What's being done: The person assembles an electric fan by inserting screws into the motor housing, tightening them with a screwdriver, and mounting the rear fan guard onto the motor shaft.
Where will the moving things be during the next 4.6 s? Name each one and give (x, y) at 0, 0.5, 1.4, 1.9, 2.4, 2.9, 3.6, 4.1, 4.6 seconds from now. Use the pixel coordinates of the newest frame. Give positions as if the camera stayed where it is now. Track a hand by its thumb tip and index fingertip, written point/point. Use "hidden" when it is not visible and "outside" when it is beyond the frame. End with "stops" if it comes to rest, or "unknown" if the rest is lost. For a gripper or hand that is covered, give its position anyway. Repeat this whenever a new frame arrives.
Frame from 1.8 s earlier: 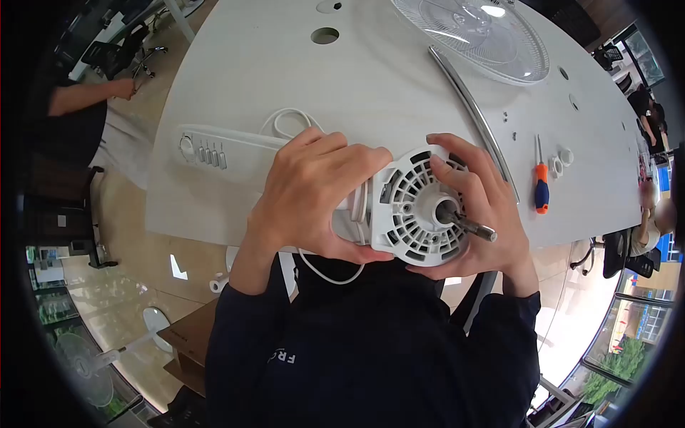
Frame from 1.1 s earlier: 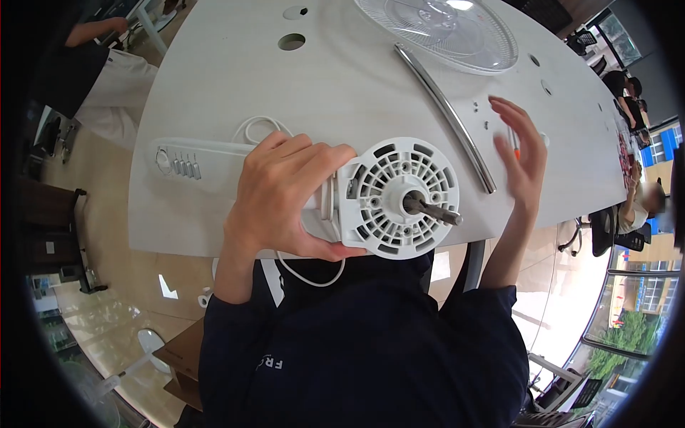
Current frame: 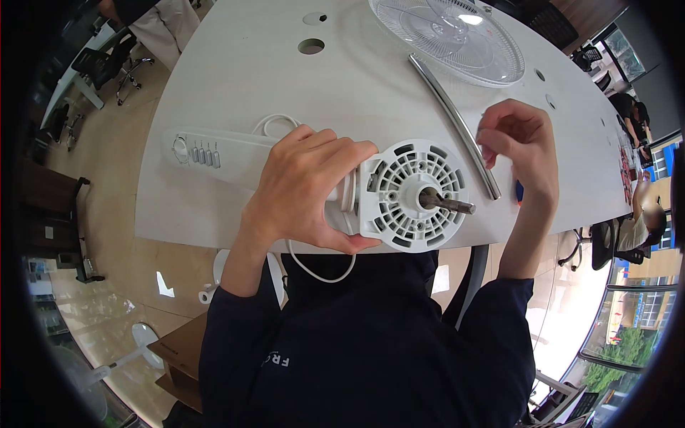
orange and blue screwdriver: (519, 190) (519, 190) (519, 190) (519, 190) (519, 190) (519, 190) (519, 190) (519, 190) (523, 172)
small metal screw: (478, 143) (400, 198) (392, 193) hidden hidden hidden (396, 184) (396, 192) (396, 192)
right hand: (481, 136)/(479, 127) (414, 197)/(400, 189) (415, 190)/(398, 182) (409, 178)/(393, 170) (407, 179)/(390, 172) (402, 182)/(390, 173) (416, 183)/(409, 175) (479, 120)/(476, 116) (518, 180)/(530, 182)

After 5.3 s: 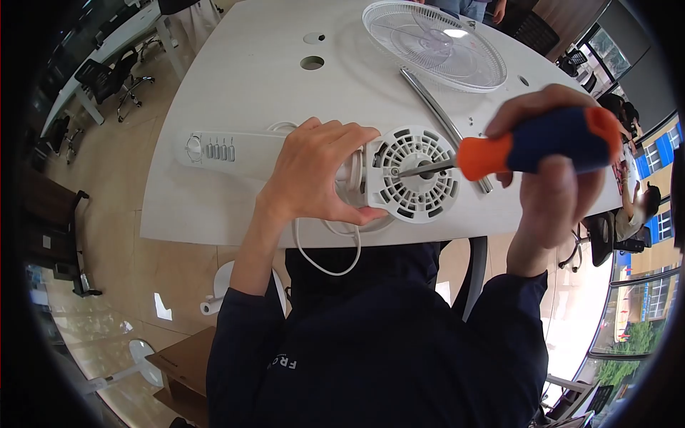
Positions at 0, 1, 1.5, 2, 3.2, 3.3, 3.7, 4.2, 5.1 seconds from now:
white fan body with motor housing: (393, 174) (394, 175) (394, 173) (394, 172) (394, 171) (394, 171) (395, 172) (396, 171) (375, 169)
orange and blue screwdriver: (498, 154) (434, 132) (441, 148) (485, 191) (484, 162) (595, 376) (595, 371) (584, 275) (543, 154)
right hand: (564, 168)/(532, 81) (498, 113)/(474, 42) (470, 130)/(454, 70) (433, 136)/(447, 76) (475, 128)/(469, 63) (457, 150)/(466, 69) (465, 164)/(468, 83) (472, 135)/(469, 60) (424, 184)/(440, 98)

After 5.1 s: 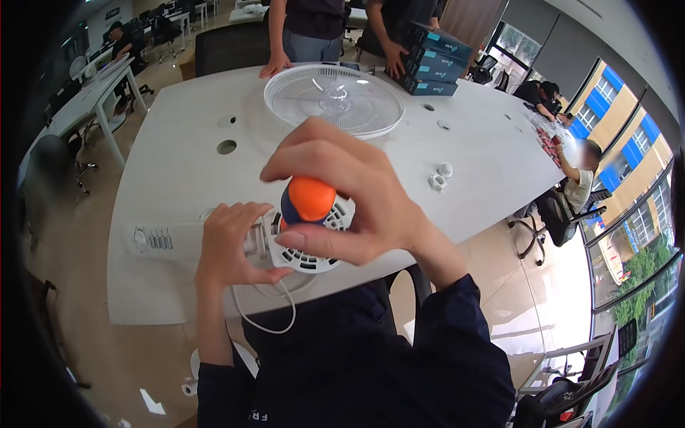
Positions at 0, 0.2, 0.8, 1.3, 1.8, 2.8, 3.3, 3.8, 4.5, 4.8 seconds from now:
white fan body with motor housing: (284, 235) (283, 233) (284, 230) (293, 231) (293, 231) (294, 231) (298, 232) stops
orange and blue screwdriver: (303, 207) (307, 210) (316, 215) (412, 189) (430, 192) (426, 197) stops
small metal screw: hidden hidden hidden (388, 175) (388, 175) (387, 176) (387, 176) (382, 172) (374, 180) (378, 183)
left hand: (284, 270)/(268, 213) (287, 269)/(270, 211) (285, 268)/(269, 213) (286, 266)/(270, 211) (284, 267)/(281, 201) (290, 271)/(282, 197) (320, 272)/(279, 196) stops
right hand: (282, 244)/(272, 179) (295, 257)/(278, 187) (285, 253)/(300, 190) (447, 167)/(449, 164) (428, 196)/(429, 188) (390, 173)/(391, 172) (393, 177)/(390, 176) (384, 176)/(383, 170) (373, 183)/(375, 177) (380, 182)/(379, 178)

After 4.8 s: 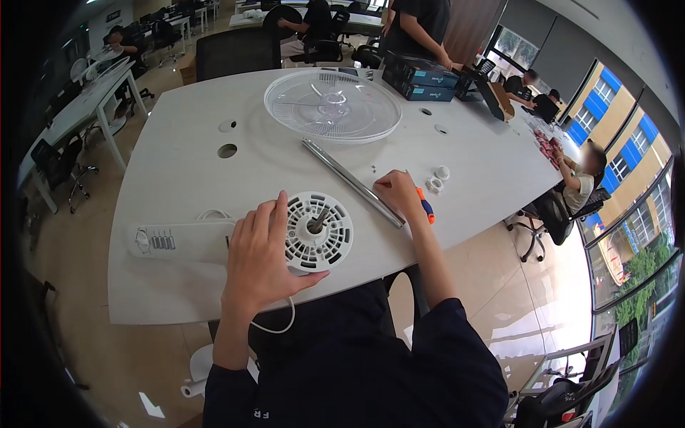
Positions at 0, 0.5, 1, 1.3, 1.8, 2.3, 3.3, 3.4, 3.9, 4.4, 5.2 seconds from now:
white fan body with motor housing: (298, 232) (297, 236) (296, 257) (298, 247) (298, 237) (298, 197) stops
small metal screw: (375, 186) (373, 213) (354, 249) hidden hidden hidden (318, 171) (317, 173) (316, 168) (307, 190) (313, 198)
left hand: (318, 271)/(280, 194) (320, 274)/(292, 199) (314, 287)/(290, 216) (322, 278)/(288, 208) (314, 275)/(288, 199) (312, 224)/(287, 161) (310, 209)/(290, 188) (303, 205)/(289, 190) (295, 212)/(302, 196) (298, 207)/(293, 191) (301, 207)/(295, 194)
right hand: (377, 185)/(377, 182) (381, 206)/(381, 205) (366, 252)/(369, 244) (371, 220)/(370, 214) (352, 198)/(347, 197) (347, 162)/(341, 162) (334, 183)/(336, 179) (334, 183)/(337, 179) (329, 183)/(333, 173) (321, 212)/(313, 189) (330, 210)/(317, 191)

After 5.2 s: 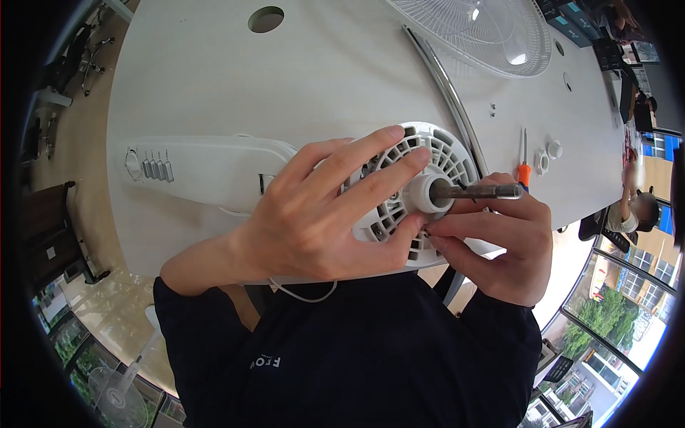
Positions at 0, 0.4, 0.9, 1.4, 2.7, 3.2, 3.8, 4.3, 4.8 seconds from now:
white fan body with motor housing: (398, 195) (398, 195) (396, 194) (399, 196) (400, 199) (400, 192) (397, 197) (392, 211) (385, 204)
orange and blue screwdriver: (523, 175) (523, 175) (522, 179) (592, 237) (558, 249) (550, 274) (538, 263) (533, 281) (521, 184)
left hand: (398, 215)/(399, 218) (399, 215)/(406, 217) (397, 215)/(384, 213) (399, 222)/(413, 221) (403, 244)/(421, 229) (394, 253)/(416, 221) (390, 243)/(414, 209) (383, 236)/(410, 211) (387, 231)/(411, 199)
right hand: (440, 240)/(437, 220) (488, 226)/(495, 208) (511, 195)/(524, 194) (626, 265)/(627, 213) (615, 282)/(634, 181) (582, 337)/(661, 172) (603, 295)/(623, 226) unknown

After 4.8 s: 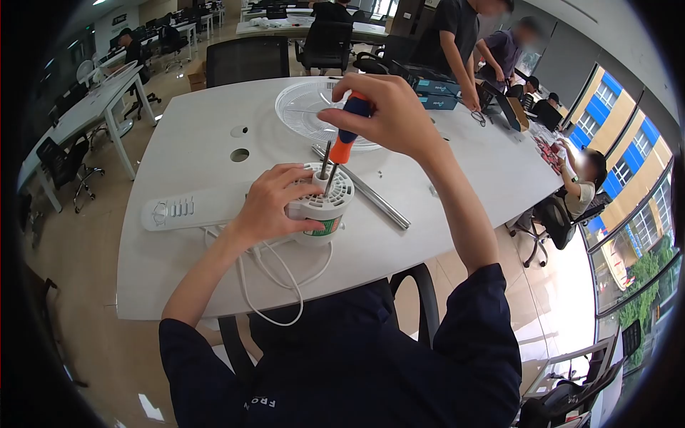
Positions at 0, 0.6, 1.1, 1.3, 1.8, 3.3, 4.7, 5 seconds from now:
white fan body with motor housing: (308, 203) (309, 204) (307, 203) (308, 203) (310, 202) (310, 204) (309, 233) (309, 240)
orange and blue screwdriver: (344, 142) (348, 144) (343, 143) (352, 140) (343, 149) (346, 150) (386, 171) (390, 164)
left hand: (319, 229)/(319, 193) (317, 228)/(316, 194) (316, 226)/(314, 192) (321, 228)/(320, 194) (319, 227)/(319, 194) (317, 228)/(317, 194) (315, 266)/(304, 201) (319, 271)/(301, 207)
right hand: (343, 117)/(336, 96) (334, 118)/(331, 96) (345, 119)/(338, 96) (342, 118)/(352, 95) (339, 131)/(338, 96) (345, 127)/(338, 108) (383, 175)/(388, 172) (380, 174)/(385, 175)

